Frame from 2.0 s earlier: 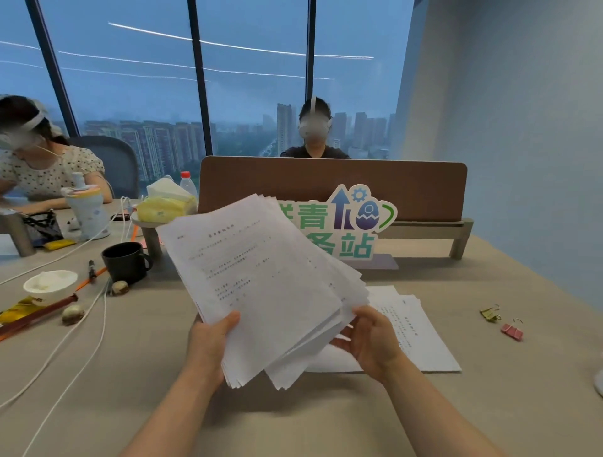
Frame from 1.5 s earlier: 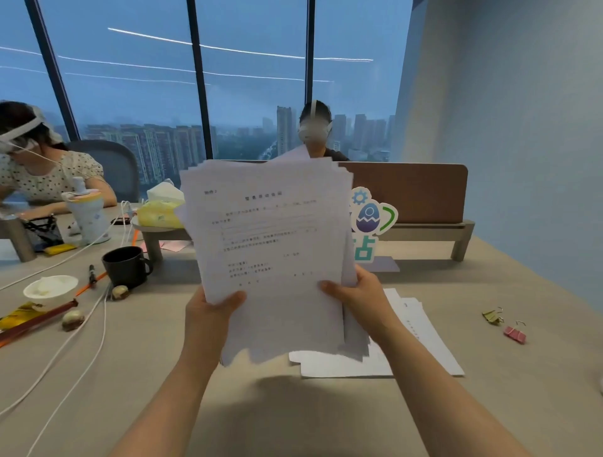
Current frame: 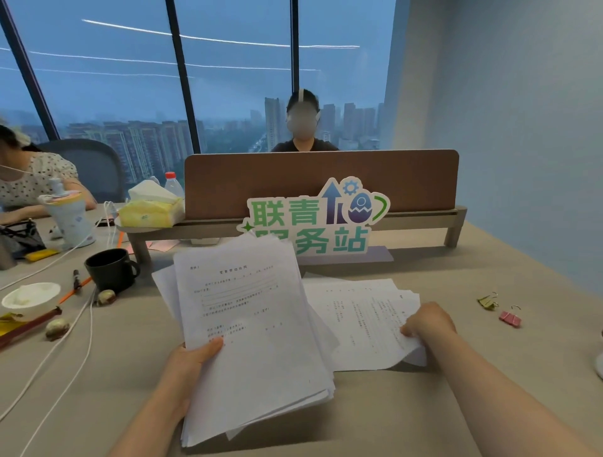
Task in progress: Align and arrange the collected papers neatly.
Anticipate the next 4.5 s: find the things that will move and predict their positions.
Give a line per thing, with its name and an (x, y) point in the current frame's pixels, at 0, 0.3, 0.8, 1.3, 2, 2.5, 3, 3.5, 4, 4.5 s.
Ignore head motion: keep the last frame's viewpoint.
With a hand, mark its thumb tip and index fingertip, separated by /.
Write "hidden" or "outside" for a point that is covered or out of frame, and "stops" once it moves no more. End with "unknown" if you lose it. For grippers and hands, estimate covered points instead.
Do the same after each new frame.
thick stack of printed papers: (253, 335) (254, 337) (256, 339) (254, 338) (255, 359) (239, 349) (252, 361) (269, 367) (282, 357) (287, 296)
thin sheaf of printed papers: (363, 322) (362, 320) (358, 319) (365, 264) (327, 263) (308, 356) (301, 349) (296, 358) hidden hidden
left hand: (224, 343)/(224, 338) (225, 343)/(226, 338) (226, 345)/(226, 340) (227, 346)/(227, 342) (224, 344)/(227, 346) (225, 333)/(232, 340) (245, 377)/(244, 352) (241, 365)/(247, 348) (243, 363)/(238, 342) (240, 298)/(237, 289)
right hand: (402, 330)/(423, 324) (380, 318)/(410, 324) (396, 321)/(402, 316) (421, 273)/(417, 280) (395, 260)/(390, 256) (351, 288)/(353, 297) (328, 280)/(326, 287) (312, 285)/(308, 292) (328, 294)/(362, 287) (334, 276)/(333, 268)

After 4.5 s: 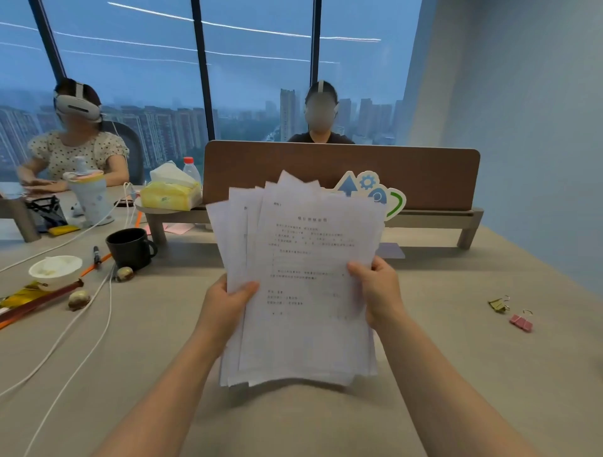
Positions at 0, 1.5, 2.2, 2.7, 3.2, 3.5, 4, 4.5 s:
thick stack of printed papers: (301, 283) (310, 270) (300, 260) (303, 294) (302, 296) (304, 290) (309, 290) (309, 293)
left hand: (256, 281)/(254, 273) (279, 290)/(278, 285) (268, 243)/(271, 242) (282, 252)/(275, 248) (252, 274)/(233, 252) (249, 273)/(245, 268) (236, 231)/(234, 240) (234, 234)/(239, 239)
right hand: (348, 267)/(347, 259) (340, 287)/(334, 294) (364, 238)/(405, 196) (362, 285)/(361, 283) (360, 293)/(359, 289) (363, 288)/(360, 291) (378, 261)/(398, 225) (374, 260)/(372, 243)

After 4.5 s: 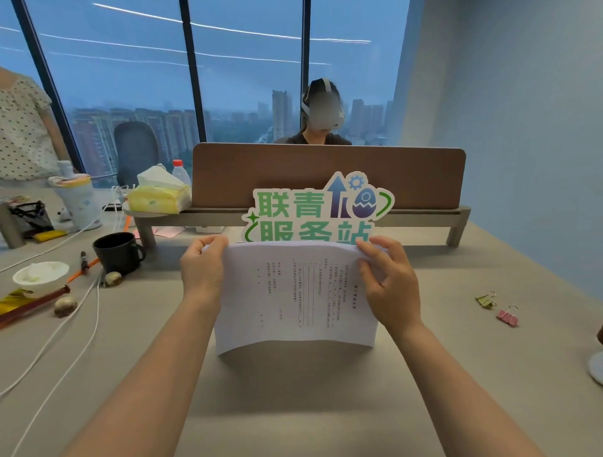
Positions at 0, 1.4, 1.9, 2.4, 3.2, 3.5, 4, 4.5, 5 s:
thick stack of printed papers: (297, 294) (305, 298) (306, 298) (306, 298) (299, 291) (293, 268) (286, 278) (305, 277) (315, 276)
left hand: (221, 236)/(227, 241) (228, 231)/(233, 242) (248, 241)/(240, 246) (260, 295)/(252, 284) (252, 297)/(244, 291) (229, 242)/(209, 222) (267, 238)/(267, 227) (274, 261)/(272, 256) (279, 267)/(277, 265)
right hand: (360, 260)/(359, 243) (373, 259)/(380, 233) (376, 269)/(394, 238) (355, 303)/(358, 294) (356, 303)/(356, 304) (363, 254)/(361, 272) (339, 228)/(339, 240) (360, 228)/(374, 205) (357, 257)/(363, 240)

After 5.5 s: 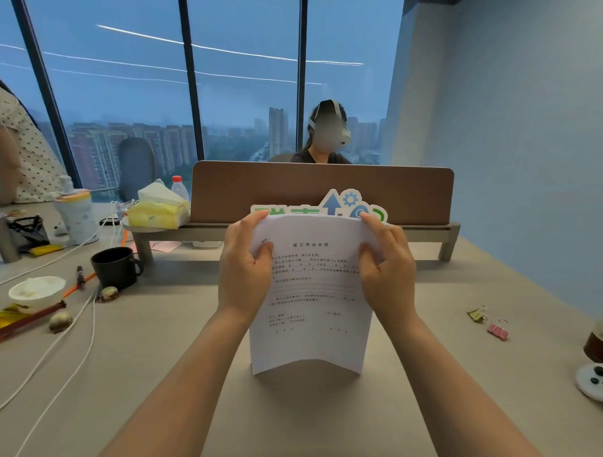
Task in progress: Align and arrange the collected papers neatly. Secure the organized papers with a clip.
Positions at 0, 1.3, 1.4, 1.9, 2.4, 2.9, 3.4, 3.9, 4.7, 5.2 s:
thick stack of printed papers: (311, 290) (309, 291) (308, 292) (311, 292) (321, 292) (368, 330) (377, 360) (380, 367) stops
pink binder clip: (497, 332) (497, 332) (497, 332) (497, 332) (497, 332) (497, 332) (497, 332) (497, 332) (493, 328) (485, 326)
left hand: (270, 238)/(262, 206) (275, 247)/(270, 244) (279, 265)/(274, 263) (290, 305)/(279, 285) (305, 311)/(296, 298) (336, 325)/(337, 319) (335, 316)/(340, 321) (341, 319)/(344, 324) (347, 319)/(352, 324) (347, 321)/(352, 325)
right hand: (364, 241)/(364, 213) (349, 250)/(352, 242) (347, 264)/(348, 257) (348, 288)/(347, 279) (363, 282)/(354, 279) (403, 309)/(394, 309) (408, 339)/(400, 338) (429, 334)/(425, 346) (504, 322)/(499, 331) (496, 322)/(489, 324)

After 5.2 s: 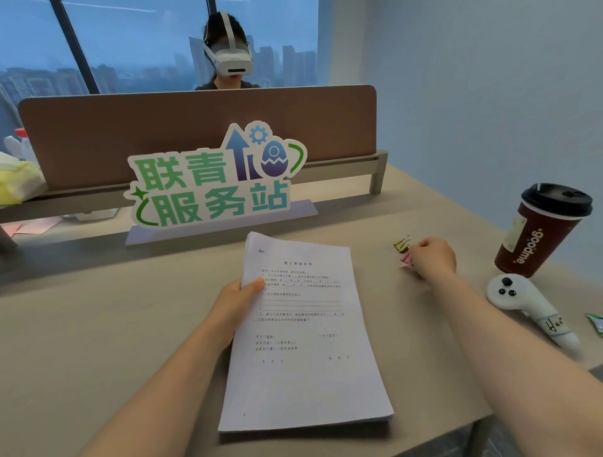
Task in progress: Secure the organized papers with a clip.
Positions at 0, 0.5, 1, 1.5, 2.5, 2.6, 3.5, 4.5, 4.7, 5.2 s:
thick stack of printed papers: (303, 327) (303, 331) (302, 335) (302, 333) (300, 335) (300, 335) (296, 338) stops
pink binder clip: (407, 258) (340, 246) (277, 234) (267, 234) (264, 242) (264, 242) (259, 246) stops
yellow binder clip: (401, 245) (401, 245) (401, 245) (401, 245) (401, 245) (401, 245) (398, 246) (332, 227) (322, 232) (311, 242)
left hand: (262, 281)/(270, 284) (262, 285)/(265, 272) (261, 289)/(264, 274) (261, 290)/(262, 268) (261, 292)/(261, 270) (260, 292)/(260, 270) (255, 296)/(253, 278) stops
right hand: (418, 251)/(411, 255) (343, 241)/(344, 230) (278, 230)/(278, 214) (273, 232)/(267, 226) (272, 235)/(268, 233) (266, 234)/(264, 230) (408, 234)/(407, 249) (334, 222)/(336, 208) (326, 222)/(318, 214) (313, 233)/(303, 229)

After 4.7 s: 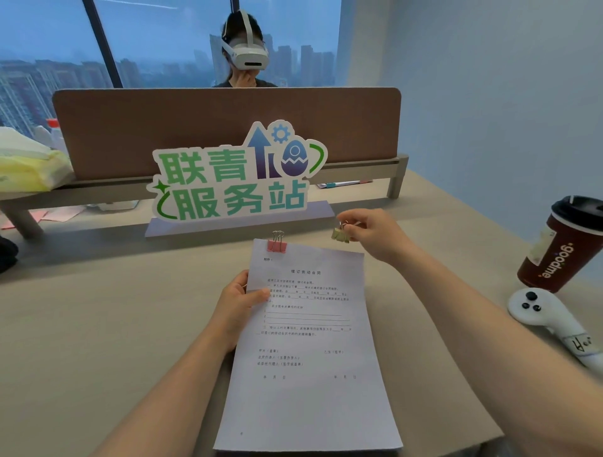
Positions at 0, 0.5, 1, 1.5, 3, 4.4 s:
thick stack of printed papers: (308, 337) (309, 338) (307, 338) (306, 338) (172, 312) (105, 316)
pink binder clip: (276, 245) (276, 246) (274, 244) (271, 244) (128, 235) (72, 256)
yellow binder clip: (341, 235) (329, 244) (339, 248) (339, 249) (183, 228) (118, 253)
left hand: (271, 298)/(270, 276) (273, 298)/(271, 276) (272, 297)/(269, 274) (267, 297)/(267, 276) (109, 330)/(119, 323) (42, 319)/(47, 316)
right hand: (346, 224)/(338, 216) (332, 235)/(322, 230) (342, 237)/(331, 235) (339, 238)/(329, 234) (230, 281)/(229, 292) (158, 288)/(172, 288)

